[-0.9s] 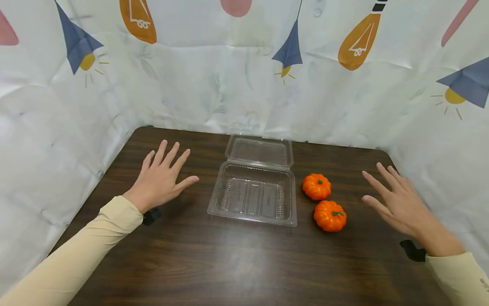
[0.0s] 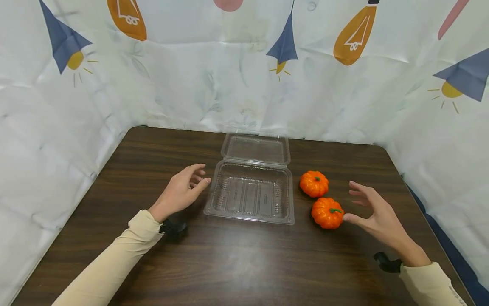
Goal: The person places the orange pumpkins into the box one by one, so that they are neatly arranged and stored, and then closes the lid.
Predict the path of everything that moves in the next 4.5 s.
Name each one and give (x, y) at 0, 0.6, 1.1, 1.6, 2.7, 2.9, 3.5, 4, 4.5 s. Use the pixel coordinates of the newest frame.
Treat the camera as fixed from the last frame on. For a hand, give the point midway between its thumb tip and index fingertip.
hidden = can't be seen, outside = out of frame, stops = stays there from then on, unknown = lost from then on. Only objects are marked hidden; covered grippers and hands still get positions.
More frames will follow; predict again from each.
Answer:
small orange pumpkin: (327, 213) (327, 213) (325, 214) (326, 211) (314, 183) (306, 180) (283, 173) (262, 178) (248, 187)
left hand: (198, 173) (204, 181) (204, 183) (205, 186) stops
right hand: (341, 203) (329, 210) (327, 215) (327, 214) (318, 186) (309, 183) (285, 175) (262, 180) (248, 188)

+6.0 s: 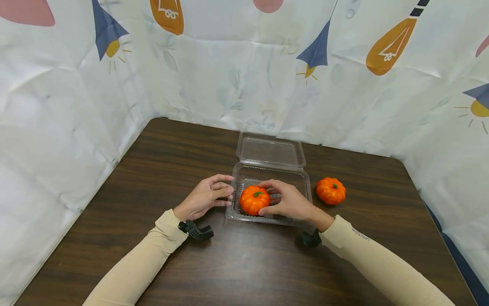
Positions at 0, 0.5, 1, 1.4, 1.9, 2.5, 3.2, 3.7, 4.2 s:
right hand: (251, 201) (252, 200) (267, 194) (282, 188) (308, 177) (328, 174) (347, 175) (345, 182) (338, 189)

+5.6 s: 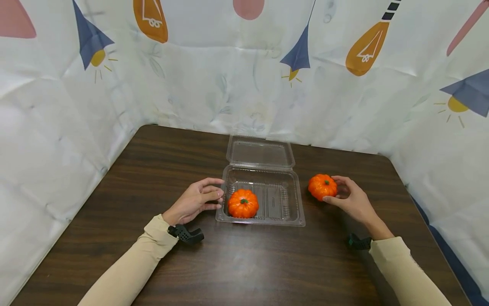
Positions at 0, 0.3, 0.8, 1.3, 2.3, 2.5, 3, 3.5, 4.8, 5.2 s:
small orange pumpkin: (322, 187) (323, 184) (321, 177) (306, 173) (278, 189) (275, 192) (271, 198) (271, 202) (272, 207) (272, 207)
right hand: (323, 188) (324, 185) (321, 178) (307, 174) (278, 192) (275, 195) (269, 200) (268, 204) (278, 186) (285, 163)

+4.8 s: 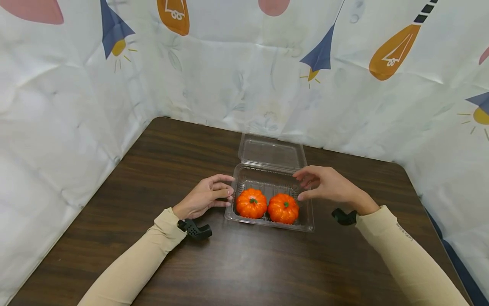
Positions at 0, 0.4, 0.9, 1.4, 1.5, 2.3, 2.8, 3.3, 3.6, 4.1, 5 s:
clear plastic clamshell box: (271, 184) (271, 184) (272, 184) (272, 185) (272, 185) (272, 186) (271, 186) (271, 186) (272, 185) (272, 182) (276, 172)
right hand: (290, 188) (299, 165) (310, 149) (312, 150) (312, 151) (303, 154) (300, 152) (302, 150) (302, 149) (305, 147) (309, 137)

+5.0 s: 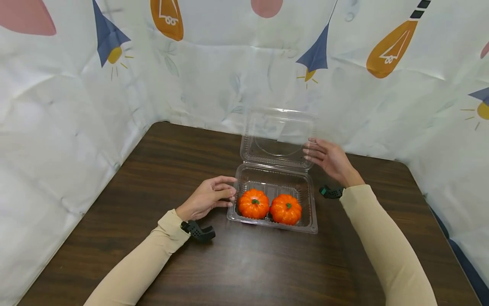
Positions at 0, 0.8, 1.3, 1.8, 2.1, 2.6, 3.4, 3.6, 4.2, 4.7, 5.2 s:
clear plastic clamshell box: (275, 173) (278, 168) (280, 172) (279, 178) (279, 181) (278, 187) stops
left hand: (228, 187) (230, 184) (230, 184) (230, 184) (230, 183) (229, 184) (230, 184) (230, 183) (227, 186) (229, 206) (230, 213)
right hand: (307, 138) (312, 131) (317, 132) (320, 139) (316, 151) (309, 168) (306, 188) (305, 190) (302, 196) (301, 199) (306, 198)

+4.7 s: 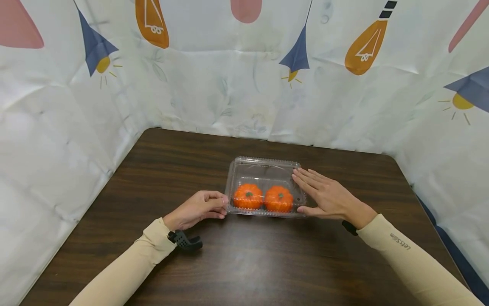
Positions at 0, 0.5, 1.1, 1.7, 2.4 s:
left hand: (220, 205) (221, 212) stops
right hand: (289, 195) (293, 193) (310, 201) (297, 217) unknown

